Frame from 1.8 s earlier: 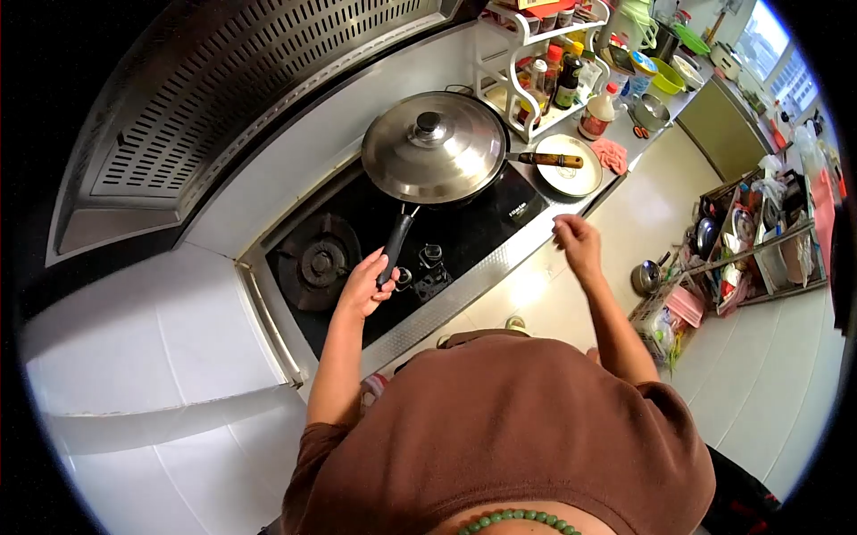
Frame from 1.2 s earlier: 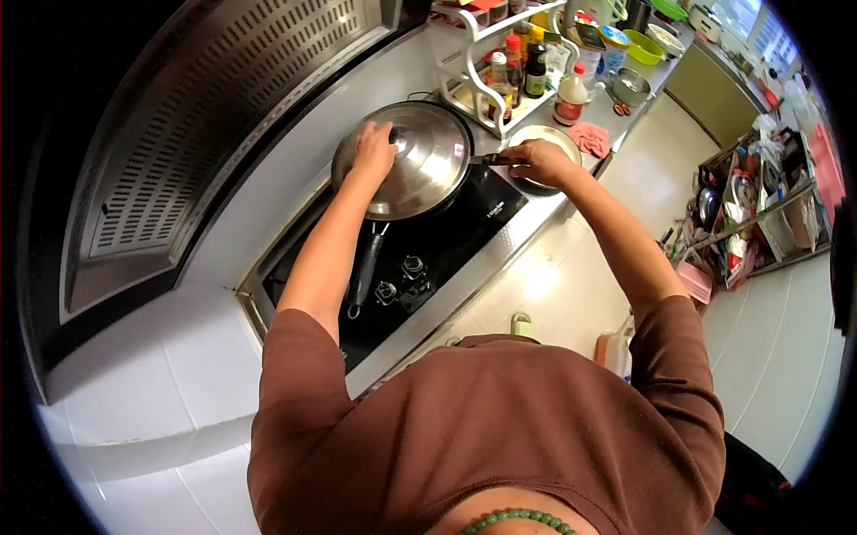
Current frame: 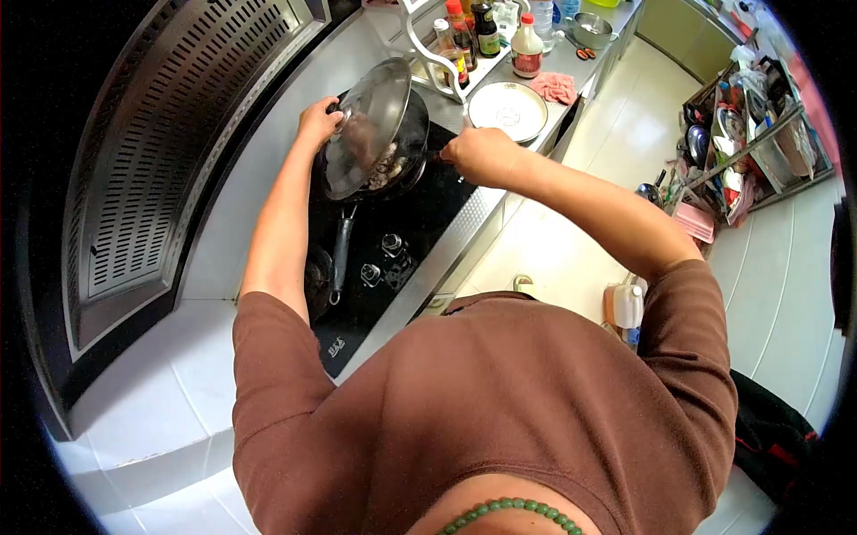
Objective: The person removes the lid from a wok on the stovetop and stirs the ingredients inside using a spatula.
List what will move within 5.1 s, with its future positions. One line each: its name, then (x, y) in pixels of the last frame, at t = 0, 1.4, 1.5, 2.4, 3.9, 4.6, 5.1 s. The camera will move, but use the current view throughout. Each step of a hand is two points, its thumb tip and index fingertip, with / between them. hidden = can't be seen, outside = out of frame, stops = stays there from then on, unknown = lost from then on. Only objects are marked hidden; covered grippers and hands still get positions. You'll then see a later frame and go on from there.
steel wok lid with black knob: (366, 128) (371, 133) (372, 133) (348, 123) (347, 127) (343, 127) (346, 120)
metal spatula with wooden handle: (434, 156) (404, 157) (405, 160) (392, 142) (423, 162) (402, 147) (398, 123)
left hand: (336, 115)/(333, 100) (346, 118)/(344, 104) (347, 119)/(344, 105) (328, 113)/(327, 101) (324, 118)/(323, 106) stops
right hand: (466, 164)/(459, 163) (427, 172)/(423, 171) (434, 174)/(425, 172) (417, 160)/(411, 158) (458, 156)/(457, 155) (445, 145)/(438, 143) (431, 134)/(427, 133)

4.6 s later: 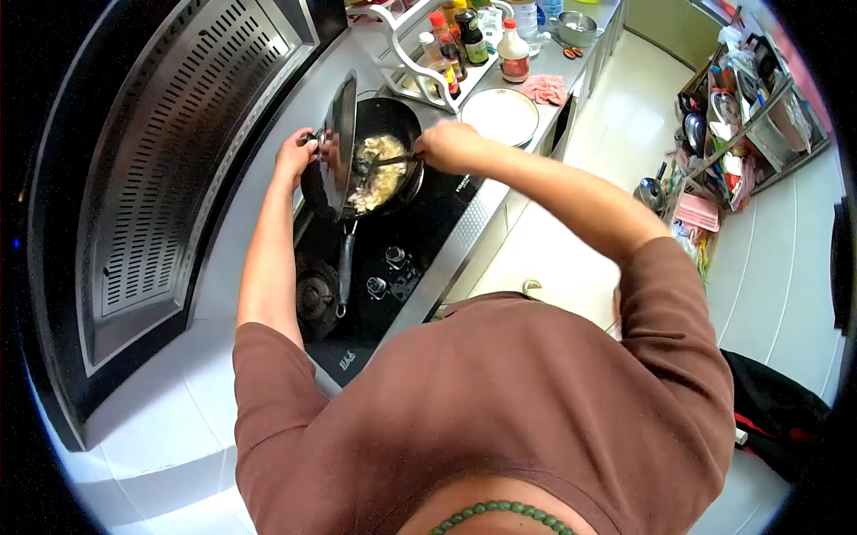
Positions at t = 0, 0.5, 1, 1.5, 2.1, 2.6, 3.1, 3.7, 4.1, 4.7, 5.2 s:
metal spatula with wooden handle: (394, 160) (388, 139) (408, 167) (374, 148) (415, 162) (384, 158) (392, 170) (399, 164) (398, 157) (398, 172) (382, 160)
pale sliced food pieces: (379, 174) (374, 177) (372, 176) (369, 175) (376, 169) (374, 175) (372, 172) (373, 170) (372, 173) (360, 187) (368, 180)
right hand: (435, 156)/(429, 154) (421, 147)/(418, 146) (438, 165)/(434, 160) (393, 161)/(396, 156) (447, 153)/(442, 149) (408, 169)/(406, 166) (418, 175)/(416, 168) (436, 159)/(428, 153) (422, 160)/(419, 155) (438, 171)/(431, 161) (395, 166)/(392, 158)

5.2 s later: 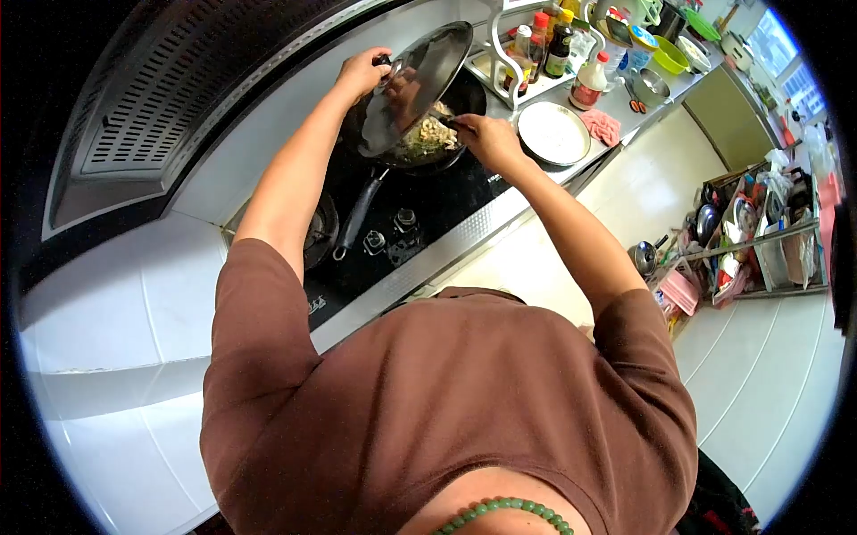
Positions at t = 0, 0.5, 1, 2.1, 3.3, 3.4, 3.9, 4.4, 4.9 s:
steel wok lid with black knob: (415, 90) (407, 91) (407, 85) (397, 88) (411, 87) (411, 89) (416, 106) stops
metal spatula with wooden handle: (450, 122) (485, 130) (460, 105) (437, 123) (469, 108) (465, 122) (485, 144) (483, 150) (482, 151)
left hand: (388, 69)/(387, 54) (379, 71)/(382, 57) (379, 67)/(381, 54) (368, 72)/(374, 57) (386, 66)/(389, 52) (384, 67)/(387, 51) (403, 82)/(409, 67) (407, 89)/(415, 77) (404, 92)/(416, 76)
right hand: (461, 133)/(460, 124) (526, 146)/(517, 140) (474, 120)/(474, 111) (449, 131)/(447, 122) (499, 123)/(494, 116) (489, 135)/(484, 128) (506, 159)/(500, 150) (502, 168)/(496, 152) (499, 170)/(499, 152)

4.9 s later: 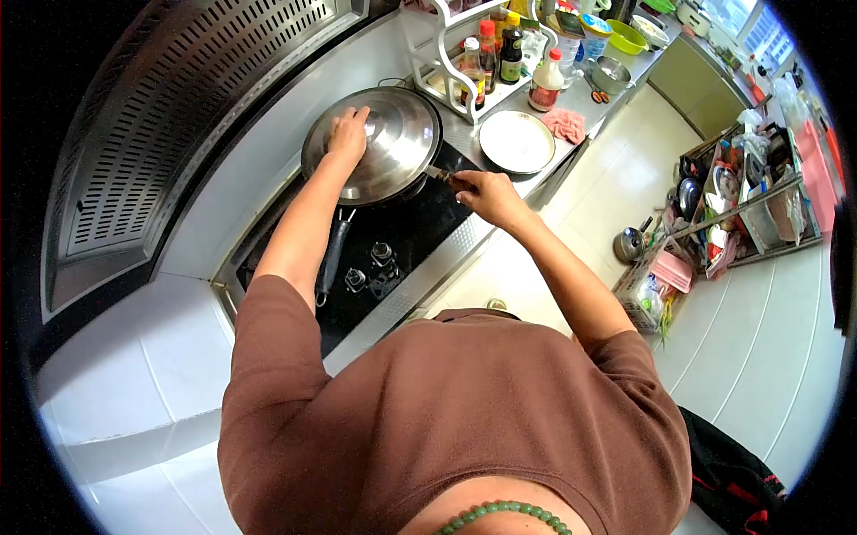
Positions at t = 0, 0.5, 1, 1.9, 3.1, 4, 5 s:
left hand: (359, 129)/(367, 111) (357, 131)/(360, 113) (392, 166)/(389, 144) (384, 243)/(381, 225) (375, 246)/(373, 225) (388, 246)/(387, 224) (388, 247)/(389, 226)
right hand: (460, 196)/(457, 177) (461, 196)/(462, 180) (448, 209)/(444, 196) (394, 263)/(389, 223) (385, 267)/(378, 224) (396, 268)/(392, 223) (395, 268)/(394, 227)

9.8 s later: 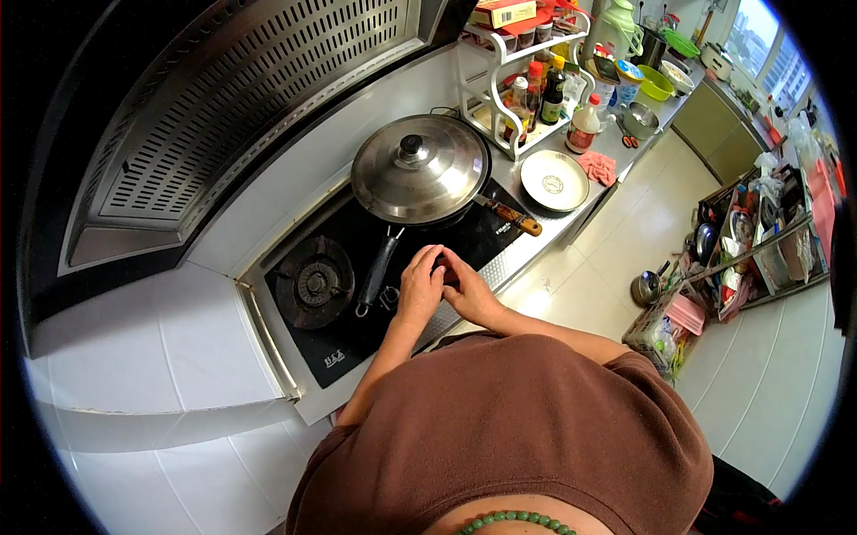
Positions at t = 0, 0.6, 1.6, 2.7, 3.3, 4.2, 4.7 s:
steel wok lid with black knob: (419, 169) (419, 169) (428, 166) (388, 148) (381, 143) (360, 166) (353, 174)
metal spatula with wooden handle: (499, 209) (482, 199) (489, 198) (472, 181) (489, 172) (493, 170) (477, 181)
pale sliced food pieces: hidden hidden hidden (433, 191) (456, 177) (462, 170) (448, 173)
left hand: (438, 266)/(439, 245) (406, 181)/(404, 161) (415, 153)/(421, 134) (365, 150)/(364, 130) (361, 153)/(356, 135) (337, 175)/(335, 162) (332, 188)/(328, 175)
right hand: (444, 287)/(445, 247) (489, 212)/(481, 192) (513, 216)/(503, 206) (512, 192)/(498, 183) (531, 177)/(520, 175) (534, 171)/(527, 168) (513, 181)/(502, 179)

